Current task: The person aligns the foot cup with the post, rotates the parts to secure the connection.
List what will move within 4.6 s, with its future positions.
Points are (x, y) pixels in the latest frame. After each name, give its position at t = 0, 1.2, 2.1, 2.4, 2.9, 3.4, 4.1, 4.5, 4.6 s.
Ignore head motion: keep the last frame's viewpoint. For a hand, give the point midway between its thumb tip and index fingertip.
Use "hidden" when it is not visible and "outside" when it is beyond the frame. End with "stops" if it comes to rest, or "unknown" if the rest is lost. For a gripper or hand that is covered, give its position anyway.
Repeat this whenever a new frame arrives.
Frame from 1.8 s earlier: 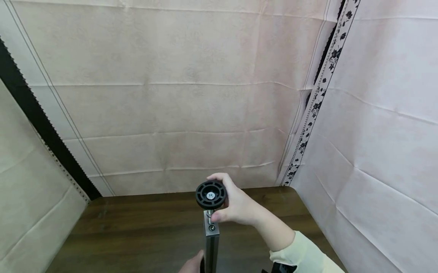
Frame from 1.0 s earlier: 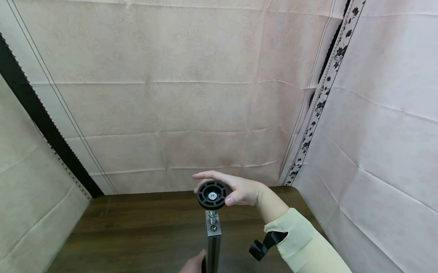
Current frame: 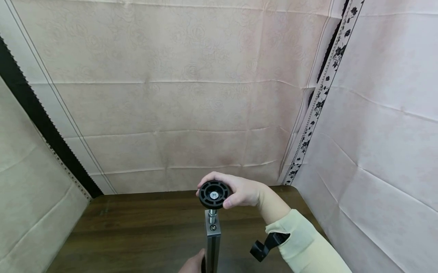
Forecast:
black foot cup with threaded rod: (214, 195) (213, 195) (212, 196) (212, 196) (210, 196) (210, 196) (203, 179) (215, 178) (222, 184)
silver aluminum post: (212, 250) (212, 250) (212, 250) (212, 250) (212, 251) (212, 251) (199, 245) (194, 243) (193, 245)
left hand: (212, 270) (212, 269) (212, 269) (211, 269) (209, 266) (209, 267) (197, 266) (190, 262) (187, 262)
right hand: (209, 195) (209, 196) (211, 196) (211, 199) (216, 198) (221, 198) (229, 203) (228, 208) (228, 211)

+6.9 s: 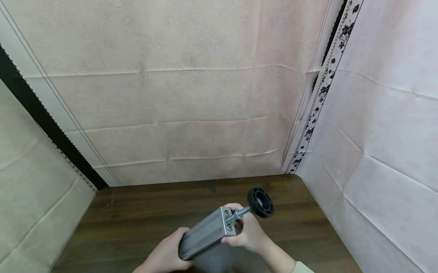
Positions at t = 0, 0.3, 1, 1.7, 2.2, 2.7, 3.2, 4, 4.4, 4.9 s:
black foot cup with threaded rod: (259, 203) (259, 206) (258, 219) (251, 228) (252, 233) (252, 234) (251, 235) (252, 237) stops
silver aluminum post: (194, 241) (194, 242) (182, 244) (172, 247) (170, 251) (168, 251) (167, 252) (166, 252) (164, 252) (162, 251)
left hand: (192, 246) (193, 247) (180, 247) (172, 250) (171, 253) (169, 253) (170, 253) (172, 253) (170, 252) (169, 252)
right hand: (220, 223) (219, 225) (218, 229) (252, 234) (252, 234) (251, 234) (251, 234) (251, 236) (250, 236) (254, 232)

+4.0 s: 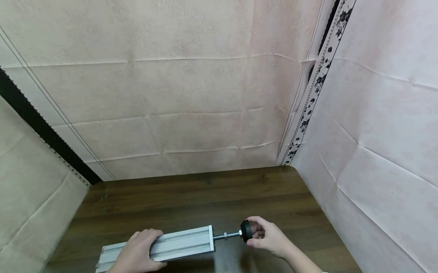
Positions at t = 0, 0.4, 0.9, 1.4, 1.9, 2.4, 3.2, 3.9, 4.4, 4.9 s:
right hand: (244, 231) (244, 231) (247, 227) (248, 233) (246, 235) (246, 235) (244, 230) (249, 224) (252, 229) (248, 236)

